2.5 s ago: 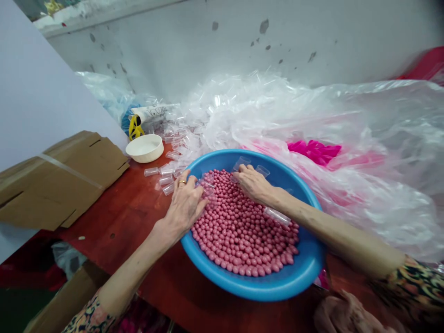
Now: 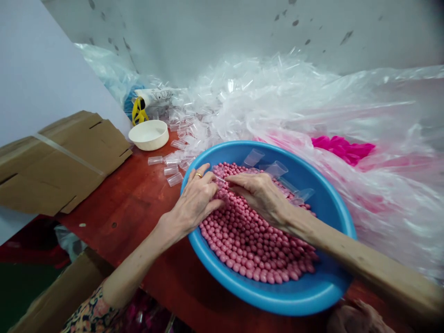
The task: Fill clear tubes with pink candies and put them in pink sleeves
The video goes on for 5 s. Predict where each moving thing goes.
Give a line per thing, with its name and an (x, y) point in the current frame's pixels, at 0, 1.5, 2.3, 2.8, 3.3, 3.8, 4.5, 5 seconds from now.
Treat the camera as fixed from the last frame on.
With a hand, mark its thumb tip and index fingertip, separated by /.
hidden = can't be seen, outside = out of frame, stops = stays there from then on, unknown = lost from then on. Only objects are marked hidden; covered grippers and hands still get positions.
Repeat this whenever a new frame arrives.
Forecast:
clear plastic tube: hidden hidden (251, 232) (253, 225) (255, 218) (250, 214) (244, 209) hidden
left hand: (221, 200)/(215, 201) (224, 195)/(225, 186) (235, 200)/(239, 194) (231, 215)/(231, 221) (233, 216)/(231, 228) (228, 215)/(227, 225) (226, 225)/(230, 230) (220, 231)/(232, 226)
right hand: (232, 188)/(221, 190) (259, 190)/(254, 194) (253, 233)/(246, 231) (244, 251)/(244, 257) (256, 219)/(250, 219) (235, 244)/(240, 255) (246, 210)/(246, 216) (241, 233)/(244, 243)

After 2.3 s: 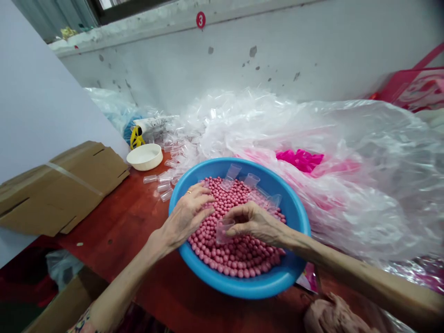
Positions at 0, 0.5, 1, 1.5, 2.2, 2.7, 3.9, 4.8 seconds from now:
clear plastic tube: (224, 232) (226, 226) (228, 220) (225, 218) (223, 215) hidden (208, 182) hidden
left hand: (212, 207)/(216, 202) (212, 221)/(213, 227) (214, 221)/(212, 232) (210, 222)/(210, 231) (209, 231)/(214, 235) (204, 236)/(214, 231) (208, 240)/(214, 239) (221, 195)/(219, 180)
right hand: (225, 232)/(222, 232) (224, 253)/(226, 260) (228, 221)/(225, 222) (217, 247)/(222, 257) (224, 216)/(225, 221) (221, 236)/(223, 245) (211, 181)/(211, 183) (229, 172)/(229, 177)

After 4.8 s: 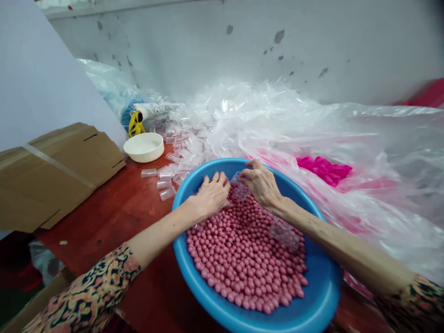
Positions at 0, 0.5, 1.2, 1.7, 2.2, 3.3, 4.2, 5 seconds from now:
clear plastic tube: (240, 188) (248, 228) stops
clear plastic tube: hidden hidden hidden hidden hidden (197, 264) (233, 258) (234, 256)
clear plastic tube: hidden hidden (243, 204) (248, 209) (259, 223) hidden (254, 256) (245, 188)
left hand: (230, 201)/(229, 182) (221, 197)/(226, 184) (222, 195)/(225, 186) (242, 213)/(236, 214) (234, 229)/(233, 233) (187, 263)/(209, 270) (225, 258)/(225, 262) (227, 258)/(226, 265)
right hand: (242, 175)/(241, 181) (243, 221)/(227, 215) (253, 202)/(249, 207) (253, 210)/(248, 218) (276, 223)/(271, 233) unknown

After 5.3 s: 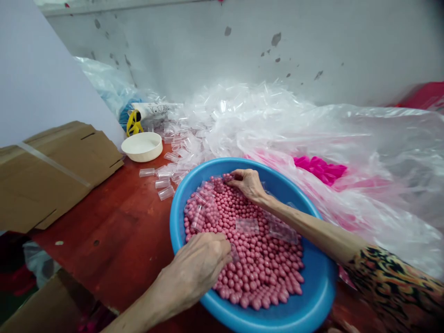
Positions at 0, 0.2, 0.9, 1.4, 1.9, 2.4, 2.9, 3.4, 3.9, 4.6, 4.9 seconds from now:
clear plastic tube: (232, 253) (233, 253) (235, 236) hidden hidden hidden hidden hidden hidden hidden hidden
clear plastic tube: hidden hidden hidden hidden (234, 248) (248, 230) (234, 196) (235, 176) (223, 181) hidden hidden
clear plastic tube: hidden hidden hidden hidden hidden hidden hidden hidden hidden (242, 191) (229, 189)
left hand: (225, 257)/(222, 266) (225, 256)/(222, 266) (228, 232)/(229, 243) (231, 183)/(234, 188) (226, 183)/(228, 187) (224, 183)/(224, 180) (214, 182)/(217, 184) (212, 184)/(212, 190) (215, 185)/(214, 190) (220, 187)/(224, 185) unknown
right hand: (228, 180)/(227, 179) (225, 182)/(223, 182) (237, 234)/(238, 237) (248, 277)/(240, 281) (233, 260)/(236, 255) (246, 242)/(249, 240) (233, 199)/(240, 205) (232, 179)/(231, 177) (229, 183)/(226, 182) (248, 200)/(242, 206) (234, 202)/(223, 202)

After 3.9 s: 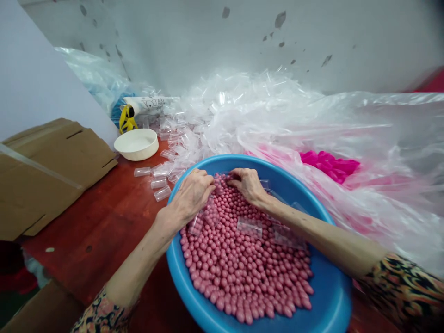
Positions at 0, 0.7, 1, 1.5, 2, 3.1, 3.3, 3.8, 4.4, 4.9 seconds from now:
clear plastic tube: hidden (244, 191) (229, 190) (232, 196) (229, 196) (229, 201) (231, 194) (232, 196) (226, 190) (231, 184)
left hand: (214, 186)/(213, 191) (219, 187)/(224, 184) unknown
right hand: (229, 182)/(226, 181) (250, 201)/(244, 207) (235, 203)/(224, 203) (234, 201)/(232, 200) (231, 204)/(230, 202) (231, 205)/(233, 206) (232, 201)/(236, 202) (233, 202)/(230, 192) (230, 193)/(231, 190) (234, 188)/(233, 183)

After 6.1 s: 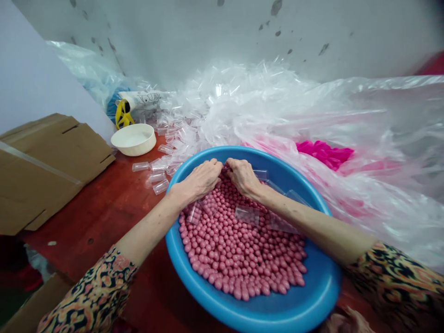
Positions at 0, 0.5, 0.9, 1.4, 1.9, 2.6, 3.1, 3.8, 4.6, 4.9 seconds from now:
clear plastic tube: (247, 216) (246, 214) (240, 224) (229, 241) (242, 237) hidden hidden hidden hidden hidden
clear plastic tube: hidden hidden hidden hidden hidden hidden (244, 237) (239, 199) hidden hidden
clear plastic tube: hidden hidden hidden hidden hidden hidden hidden hidden (287, 218) (269, 219)
left hand: (216, 179)/(220, 176) (218, 177)/(218, 177) (219, 190)/(219, 191) (216, 203)/(216, 207) (218, 204)/(220, 206) (245, 263)/(242, 262) (231, 219)/(227, 234) (230, 222)/(234, 224) (240, 248)/(240, 240) (242, 253)/(242, 245)
right hand: (229, 171)/(224, 172) (249, 210)/(250, 214) (257, 223)/(249, 229) (225, 250)/(224, 246) (237, 246)/(235, 238) (258, 209)/(257, 222) (252, 254)/(262, 242) (232, 205)/(242, 210) (295, 199)/(287, 205) (277, 224)/(275, 223)

